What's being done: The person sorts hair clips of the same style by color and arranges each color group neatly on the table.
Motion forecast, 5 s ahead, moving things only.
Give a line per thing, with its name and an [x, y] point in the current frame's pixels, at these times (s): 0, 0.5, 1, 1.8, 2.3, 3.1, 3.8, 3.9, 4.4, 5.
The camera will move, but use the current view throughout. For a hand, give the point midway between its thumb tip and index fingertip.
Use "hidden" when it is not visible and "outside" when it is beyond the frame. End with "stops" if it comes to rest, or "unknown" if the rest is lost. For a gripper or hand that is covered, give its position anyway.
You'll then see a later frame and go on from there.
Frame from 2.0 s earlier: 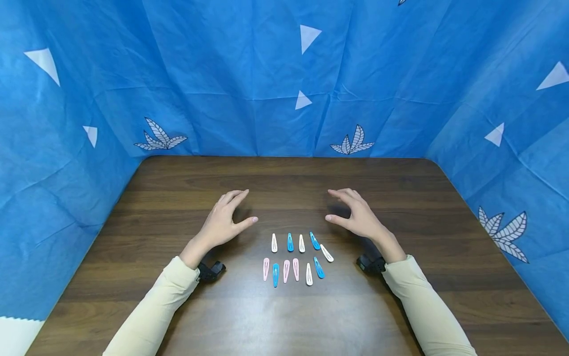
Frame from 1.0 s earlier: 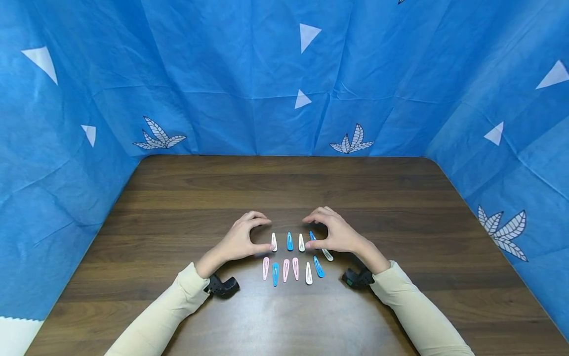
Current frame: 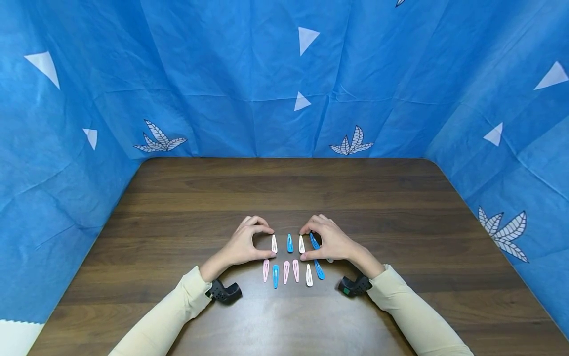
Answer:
white hair clip: [274, 244] [274, 244] [274, 244] [265, 222] [255, 196] [254, 190] [255, 196] stops
white hair clip: [301, 244] [301, 244] [302, 244] [305, 221] [288, 192] [267, 189] [264, 195] stops
left hand: [273, 247] [274, 247] [274, 247] [265, 223] [254, 196] [253, 191] [254, 196] stops
right hand: [299, 248] [299, 247] [299, 246] [303, 223] [286, 193] [264, 190] [261, 197] stops

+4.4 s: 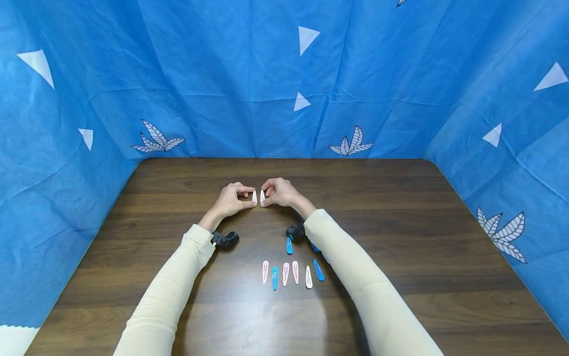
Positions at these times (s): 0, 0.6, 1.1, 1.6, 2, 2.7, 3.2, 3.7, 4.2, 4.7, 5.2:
right hand: [259, 199] [260, 199] [272, 196] [310, 218] [329, 238] [328, 252] [326, 254] [325, 257] stops

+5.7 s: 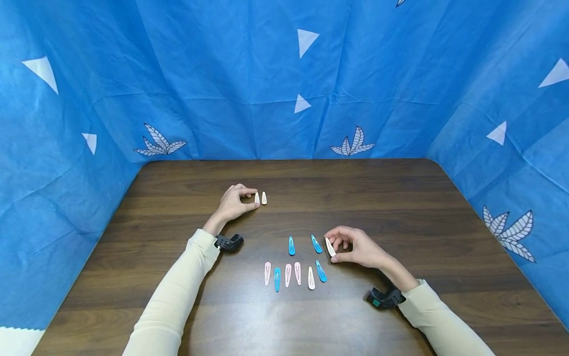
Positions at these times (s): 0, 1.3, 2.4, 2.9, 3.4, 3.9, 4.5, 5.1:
white hair clip: [330, 247] [302, 195] [274, 195] stops
right hand: [328, 251] [301, 197] [271, 196] [270, 198] [269, 199] [269, 199] [270, 198] [296, 201]

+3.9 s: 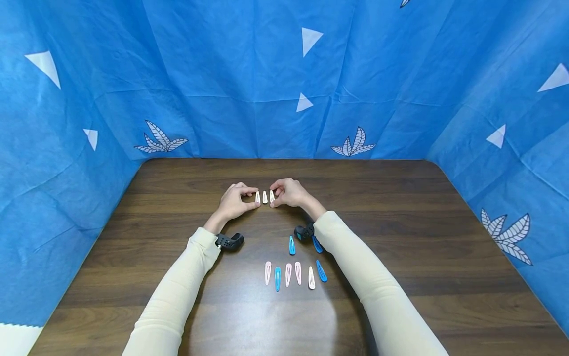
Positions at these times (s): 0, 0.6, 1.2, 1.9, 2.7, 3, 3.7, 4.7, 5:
right hand: [269, 199] [271, 197] [296, 201] [320, 248] [315, 291] [314, 290] [311, 284] stops

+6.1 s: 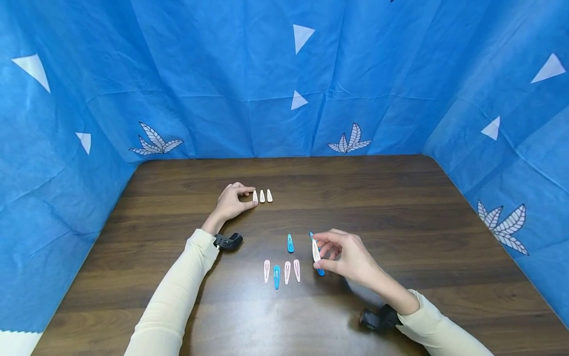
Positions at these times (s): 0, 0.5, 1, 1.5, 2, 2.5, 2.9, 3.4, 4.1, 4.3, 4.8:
white hair clip: [316, 251] [301, 196] [287, 176] [280, 178] [278, 190] [277, 194] stops
right hand: [313, 254] [298, 198] [284, 176] [277, 179] [275, 191] [274, 196] [273, 196] [273, 196] [281, 192] [288, 191] [308, 202]

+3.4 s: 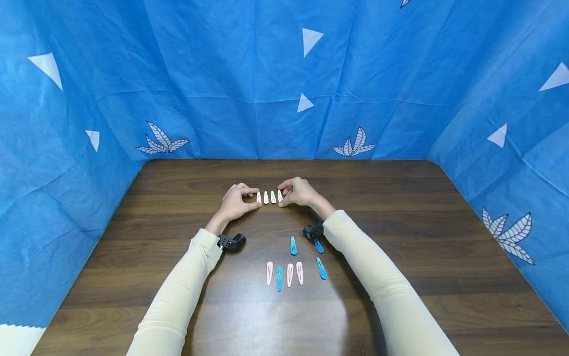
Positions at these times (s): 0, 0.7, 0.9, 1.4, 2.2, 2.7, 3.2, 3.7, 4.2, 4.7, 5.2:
left hand: [258, 198] [258, 197] [258, 197] [256, 193] [289, 229] [296, 243] [295, 246] stops
right hand: [277, 198] [285, 193] [293, 193] [313, 205] [322, 231] [320, 238] [319, 243] stops

